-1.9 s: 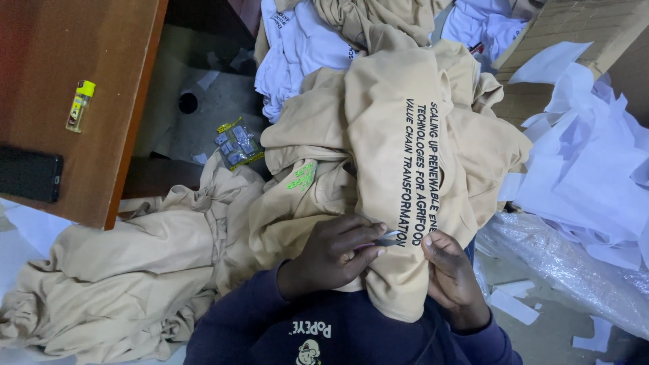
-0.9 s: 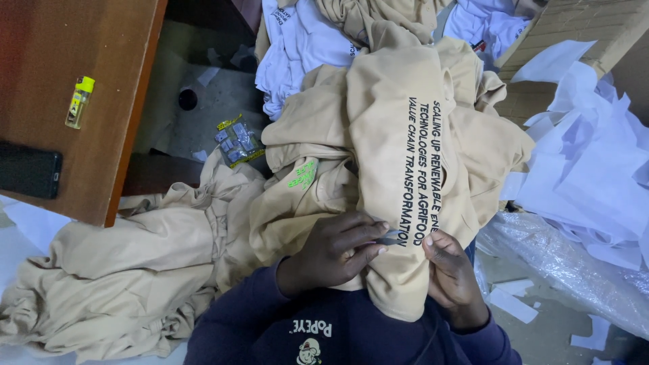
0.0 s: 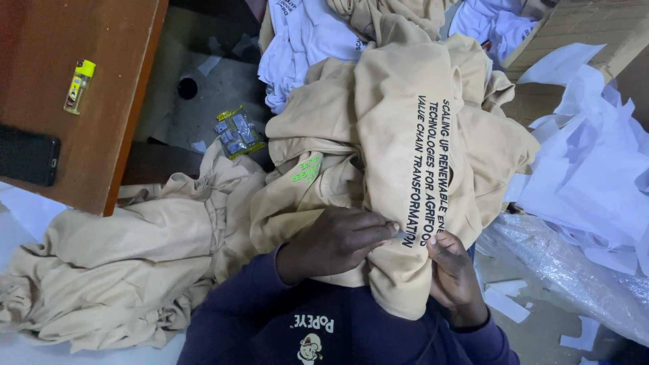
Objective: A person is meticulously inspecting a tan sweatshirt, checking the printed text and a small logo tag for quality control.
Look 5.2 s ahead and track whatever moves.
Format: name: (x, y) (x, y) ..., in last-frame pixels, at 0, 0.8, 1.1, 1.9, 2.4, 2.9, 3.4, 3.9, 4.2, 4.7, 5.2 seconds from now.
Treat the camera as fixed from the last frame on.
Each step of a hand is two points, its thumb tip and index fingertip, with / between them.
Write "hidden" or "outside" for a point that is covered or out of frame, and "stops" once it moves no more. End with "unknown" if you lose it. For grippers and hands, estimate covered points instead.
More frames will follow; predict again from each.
thread snips with purple handle: (389, 237) (410, 235) (424, 257) (426, 217) (435, 233) (431, 235) (434, 230) (434, 216) (430, 206) (433, 202) (433, 202)
left hand: (384, 239)/(397, 230) (408, 244)/(406, 233) (423, 267)/(429, 252) (433, 241)/(443, 190) (427, 241)/(443, 218) (425, 244)/(440, 220) (428, 241)/(441, 227) (419, 226)/(436, 203) (422, 211)/(439, 187) stops
right hand: (425, 239)/(407, 230) (443, 211)/(426, 204) (444, 208)/(432, 209) (453, 209)/(429, 198) (449, 210)/(440, 210) (449, 210)/(441, 212) (449, 211)/(442, 213) (451, 210)/(440, 210) (443, 214)/(436, 195) stops

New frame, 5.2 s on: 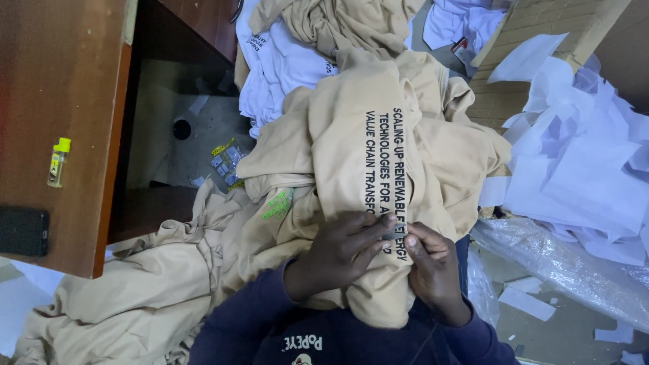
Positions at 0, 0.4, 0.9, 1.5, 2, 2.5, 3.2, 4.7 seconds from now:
thread snips with purple handle: (392, 231) (390, 230) (391, 229) (386, 244) (386, 240) (366, 250) (292, 233) (377, 243)
left hand: (383, 240)/(393, 220) (379, 239)/(388, 217) (376, 233)/(391, 217) (381, 253)/(388, 229) (378, 245)/(389, 228) (372, 264)/(374, 232) (304, 228)/(302, 193) (373, 252)/(375, 228)
right hand: (408, 239)/(401, 223) (405, 241)/(401, 225) (406, 240)/(403, 223) (413, 232)/(402, 238) (410, 234)/(399, 237) (397, 246)/(391, 231) (384, 254)/(385, 237) (383, 254)/(379, 243)

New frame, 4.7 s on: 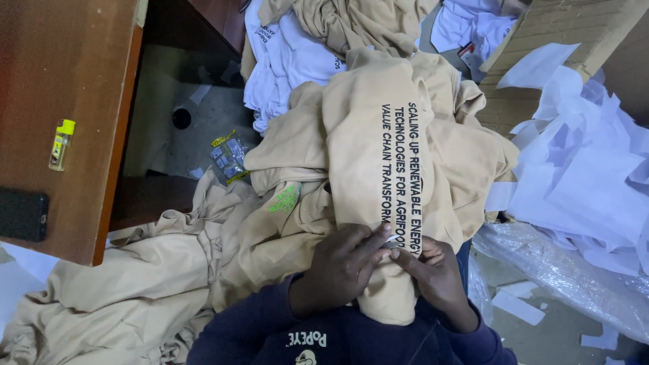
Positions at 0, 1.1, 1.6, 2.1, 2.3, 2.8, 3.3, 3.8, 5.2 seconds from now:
thread snips with purple handle: (389, 241) (398, 267) (381, 211) (383, 206) (383, 207) (381, 205) (389, 198) (395, 233) (388, 195)
left hand: (385, 251)/(389, 227) (391, 269)/(410, 246) (380, 220)/(383, 194) (380, 217)/(383, 191) (380, 218)/(384, 192) (375, 214)/(380, 189) (379, 207)/(386, 184) (397, 244)/(400, 211) (384, 203)/(388, 178)
right hand: (392, 253)/(388, 242) (419, 207)/(411, 195) (416, 200)/(405, 199) (418, 201)/(415, 207) (416, 200)/(412, 211) (415, 203)/(413, 213) (414, 205)/(416, 214) (429, 199)/(411, 203) (419, 192)/(417, 200)

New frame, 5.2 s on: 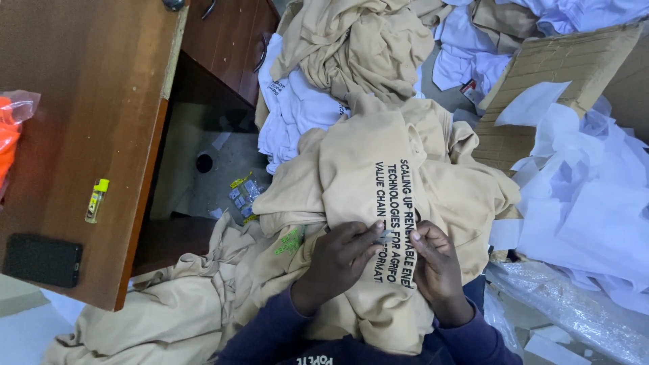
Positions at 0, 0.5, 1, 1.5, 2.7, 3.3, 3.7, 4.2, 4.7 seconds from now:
tan sweatshirt with black lettering: (396, 213) (395, 213) (396, 213) (396, 215) (396, 218) (397, 214) (401, 219) (389, 218) (383, 218)
thread snips with purple handle: (382, 239) (385, 233) (386, 235) (377, 231) (380, 228) (377, 228) (379, 232) (377, 237) (392, 266)
left hand: (380, 246)/(381, 223) (379, 242)/(387, 229) (381, 238)/(385, 222) (374, 240)/(375, 219) (373, 232)/(377, 218) (375, 234)/(377, 214) (375, 238)/(379, 219) (376, 242)/(378, 222) (396, 272)/(397, 253)
right hand: (414, 235)/(412, 242) (411, 235)/(410, 244) (410, 235)/(411, 248) (410, 240)/(411, 247) (410, 247)/(400, 240) (395, 233)/(393, 207) (392, 244)/(402, 239) (415, 241)/(393, 247) (386, 226)/(397, 243)

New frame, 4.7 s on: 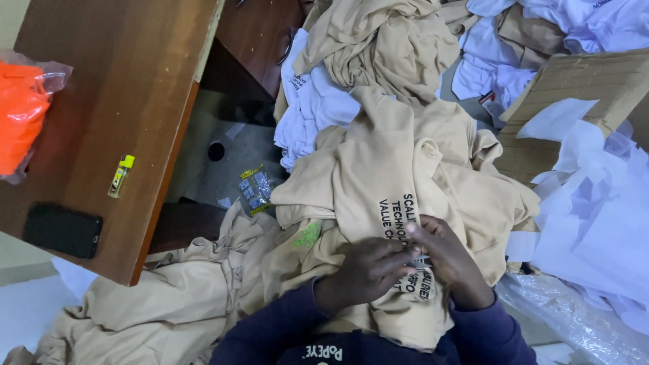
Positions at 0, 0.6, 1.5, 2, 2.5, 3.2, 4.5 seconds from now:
thread snips with purple handle: (411, 265) (382, 226) (383, 226) (384, 226) (383, 222) (391, 221) (393, 227)
left hand: (414, 270)/(417, 251) (382, 235)/(384, 216) (383, 233)/(387, 216) (381, 233)/(389, 215) (380, 229)/(381, 208) (388, 231)/(387, 213) (392, 235)/(388, 219)
right hand: (406, 225)/(416, 243) (404, 212)/(400, 229) (407, 218)/(410, 237) (412, 226)/(414, 243) (402, 233)/(402, 247) (398, 250)/(402, 262) (397, 256)/(392, 252)

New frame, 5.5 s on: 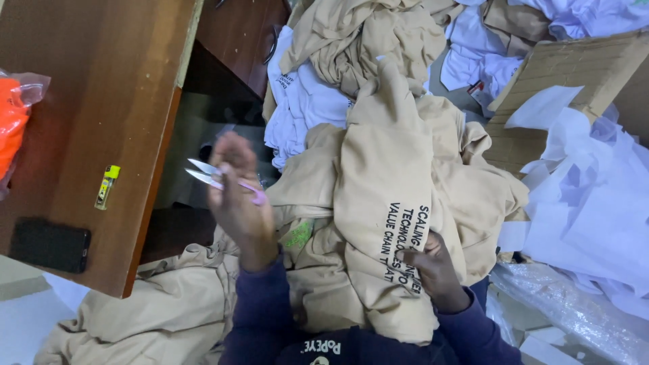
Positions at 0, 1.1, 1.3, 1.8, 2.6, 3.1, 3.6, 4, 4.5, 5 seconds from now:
thread snips with purple handle: (225, 180) (378, 218) (380, 215) (381, 215) (400, 236) (402, 238) (399, 239) (403, 235) (403, 254) (403, 255)
left hand: (241, 182)/(245, 169) (376, 224)/(381, 200) (376, 222)/(384, 202) (374, 219)/(384, 203) (402, 243)/(410, 221) (403, 245)/(410, 223) (400, 244)/(404, 229) (397, 240)/(405, 222) (398, 260)/(407, 238) (398, 260)/(405, 240)
right hand: (395, 260)/(389, 240) (397, 260)/(394, 239) (396, 261)/(392, 239) (394, 261)/(390, 242) (426, 228)/(420, 235) (423, 228)/(417, 236) (426, 232)/(422, 241) (421, 231)/(412, 238) (421, 230)/(404, 232) (419, 231)/(404, 238)

